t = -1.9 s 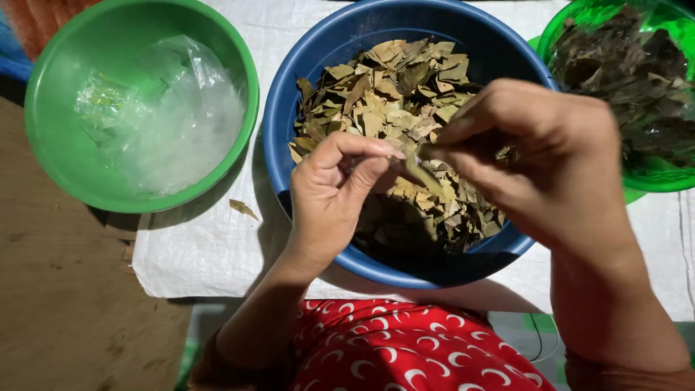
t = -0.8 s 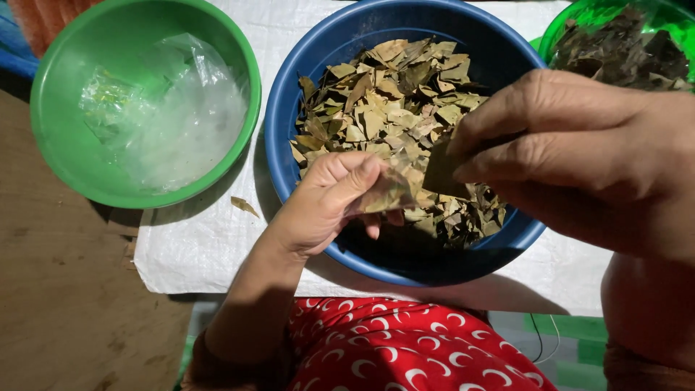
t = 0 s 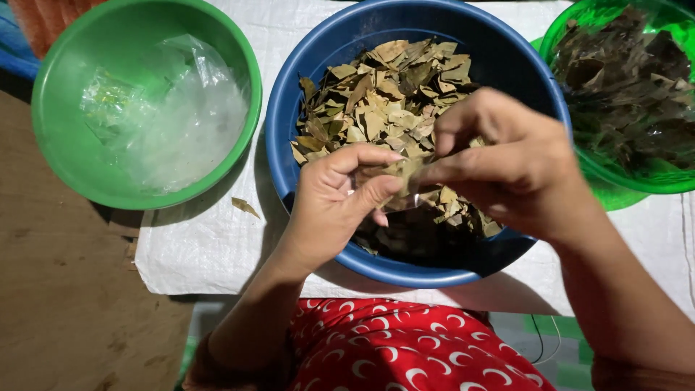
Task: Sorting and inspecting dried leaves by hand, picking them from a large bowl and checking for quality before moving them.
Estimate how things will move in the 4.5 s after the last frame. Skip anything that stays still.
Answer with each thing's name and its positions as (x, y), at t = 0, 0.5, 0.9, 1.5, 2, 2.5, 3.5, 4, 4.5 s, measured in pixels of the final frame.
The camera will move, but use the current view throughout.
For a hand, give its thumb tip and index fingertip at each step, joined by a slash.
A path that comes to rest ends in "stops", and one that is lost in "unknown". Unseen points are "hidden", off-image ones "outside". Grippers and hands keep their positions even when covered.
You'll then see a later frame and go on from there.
small clear plastic sachet: (396, 185) (395, 179) (393, 185) (406, 170) (417, 176) (404, 180) (407, 170) (358, 160) (382, 151)
bunch of dried leaf pieces: (413, 176) (414, 175) (403, 184) (424, 163) (444, 163) (419, 172) (407, 170) (358, 160) (377, 152)
left hand: (400, 186)/(403, 162) (410, 185)/(393, 136) (424, 202)/(375, 114) (403, 184)/(405, 178) (400, 195)/(403, 175) (411, 191)/(412, 157) (391, 194)/(405, 129) (373, 165)/(385, 140) (373, 159)/(381, 160)
right hand: (434, 178)/(419, 172) (440, 173)/(444, 162) (419, 190)/(416, 179) (450, 160)/(456, 162) (471, 154)/(472, 151) (428, 174)/(429, 163) (422, 152)/(426, 159) (397, 195)/(379, 158) (437, 134)/(439, 122)

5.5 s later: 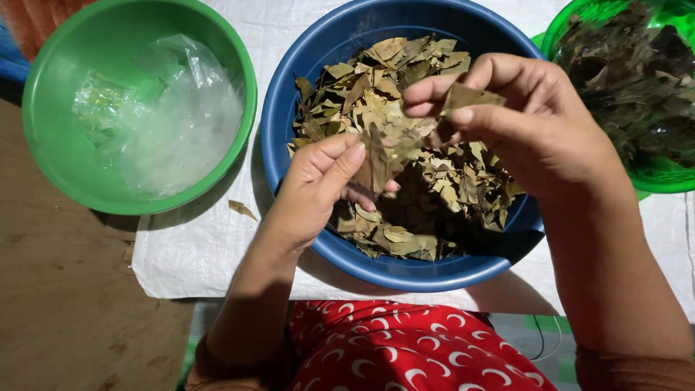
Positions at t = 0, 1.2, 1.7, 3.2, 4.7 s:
small clear plastic sachet: (386, 154) (391, 166) (388, 161) (376, 147) (403, 178)
bunch of dried leaf pieces: (378, 156) (387, 172) hidden hidden hidden
bunch of dried leaf pieces: (465, 106) (432, 111) (408, 154) (389, 140) (409, 175)
left hand: (367, 152)/(392, 145) (383, 161)/(388, 168) (401, 173)/(381, 137) (387, 151)/(386, 113) (411, 172)/(411, 164)
right hand: (452, 118)/(460, 116) (441, 114)/(454, 103) (417, 174)/(419, 163) (406, 150)/(420, 148) (427, 173)/(427, 169)

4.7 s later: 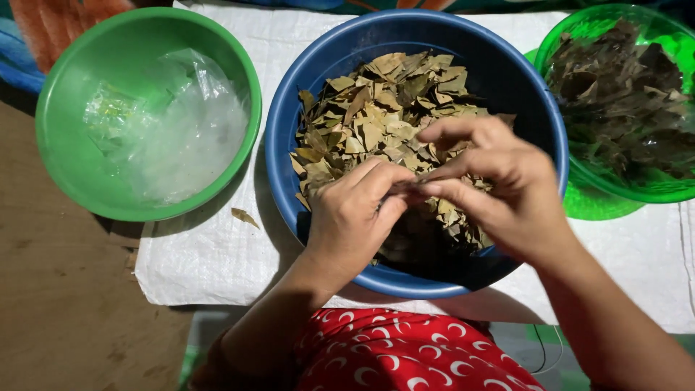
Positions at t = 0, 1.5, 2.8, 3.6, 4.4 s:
small clear plastic sachet: (402, 191) (401, 198) (405, 216) (406, 241) (417, 233)
left hand: (409, 185)/(409, 178) (420, 216)/(413, 149) (422, 235)/(428, 215) (412, 251)/(420, 225) (396, 242)/(428, 217)
right hand: (425, 187)/(424, 183) (431, 197)/(428, 189) (449, 226)/(440, 211) (425, 258)/(412, 235) (434, 237)/(419, 234)

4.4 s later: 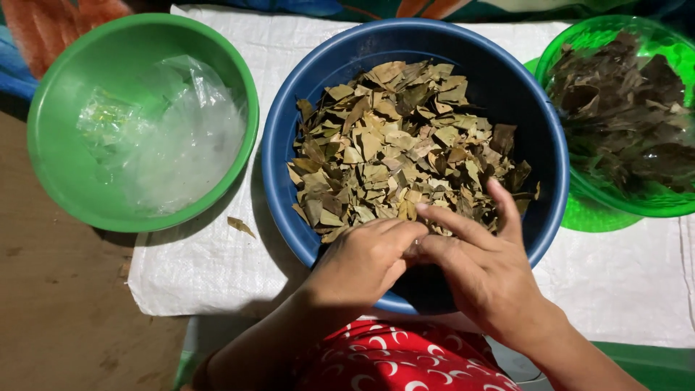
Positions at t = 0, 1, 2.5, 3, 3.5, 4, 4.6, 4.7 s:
small clear plastic sachet: (416, 245) (411, 251) (366, 187) (390, 191) (401, 203) (409, 201) (419, 204) (420, 205)
dried olive-brown leaf piece: hidden hidden (391, 82) (463, 156) (424, 192) (427, 188) (426, 197) (426, 198)
left hand: (394, 253)/(427, 227) (404, 254)/(430, 215) (357, 204)/(361, 173) (390, 203)/(390, 182) (400, 212)/(415, 190) (407, 211)/(411, 181) (416, 215)/(417, 187) (417, 220)/(416, 189)
right hand: (433, 251)/(418, 247) (434, 259)/(408, 248) (386, 100)/(387, 93) (450, 183)/(443, 171) (433, 197)/(427, 193) (441, 201)/(438, 199) stops

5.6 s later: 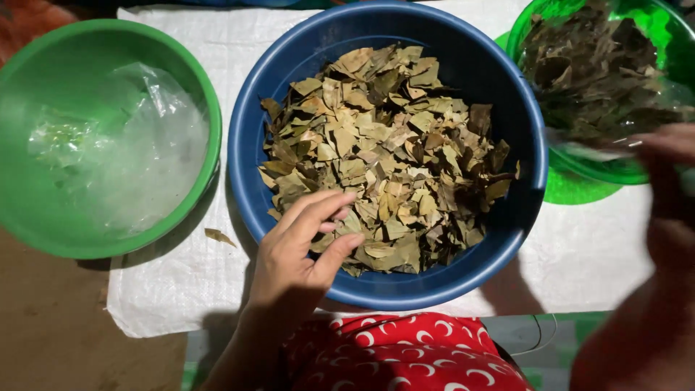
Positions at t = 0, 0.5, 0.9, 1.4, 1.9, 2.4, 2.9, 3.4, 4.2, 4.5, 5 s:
small clear plastic sachet: (603, 147) (589, 147) hidden hidden hidden hidden hidden hidden hidden hidden hidden
small clear plastic sachet: hidden hidden hidden hidden hidden (102, 88) (262, 157) (363, 178) (369, 180) (373, 187) (406, 249)
stack of dried brown leaf pieces: hidden hidden hidden hidden (428, 175) (429, 189) (425, 181) (391, 173) (412, 152) (389, 187) (408, 249)
left hand: (359, 240)/(354, 193) (369, 240)/(363, 207) (372, 235)/(370, 210) (372, 240)/(371, 212) (113, 123)/(122, 105) (94, 99)/(103, 112) (254, 121)/(256, 129) (357, 186)/(350, 162) (349, 187)/(352, 183) (363, 195)/(358, 188) (408, 273)/(405, 235)
right hand: (653, 188)/(640, 141) (590, 152)/(584, 151) (540, 142)/(516, 127) (345, 138)/(327, 135) (435, 196)/(430, 188) (434, 207)/(429, 192) (417, 193)/(422, 186) (382, 184)/(391, 181) (434, 141)/(441, 131) (428, 184)/(401, 173) (418, 244)/(439, 249)

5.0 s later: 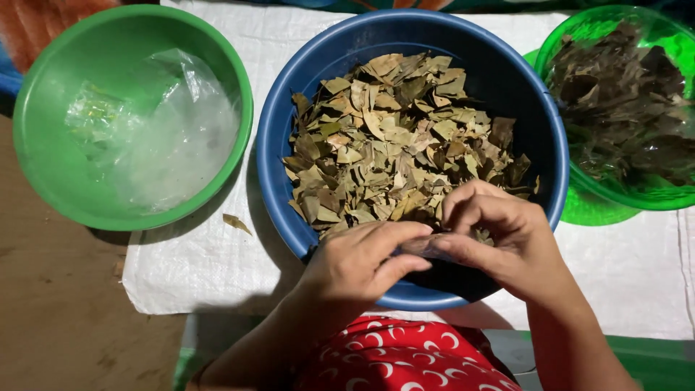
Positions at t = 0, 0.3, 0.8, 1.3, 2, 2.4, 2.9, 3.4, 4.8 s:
small clear plastic sachet: (424, 245) (406, 199) (375, 189) (389, 191) (397, 187) (378, 180) (376, 178) (389, 188) (364, 183)
stack of dried brown leaf pieces: (426, 245) (406, 199) (372, 193) (380, 197) (390, 191) (374, 186) (370, 184) (382, 193) (358, 187)
dried dark leaf pieces: hidden hidden hidden (461, 178) (446, 170) (452, 162) (445, 145) (437, 161) (419, 146)
left hand: (423, 269)/(424, 232) (378, 203)/(380, 194) (376, 196)/(373, 188) (372, 182)/(375, 191) (380, 184)/(390, 176) (365, 175)/(380, 181) (356, 170)/(380, 182) (371, 186)/(386, 181) (354, 168)/(364, 164)
right hand: (436, 242)/(457, 248) (444, 215)/(435, 208) (398, 220)/(388, 214) (473, 183)/(476, 163) (455, 164)/(471, 152) (474, 149)/(492, 140) (469, 130)/(498, 116) (448, 150)/(468, 135) (420, 159)/(424, 149)

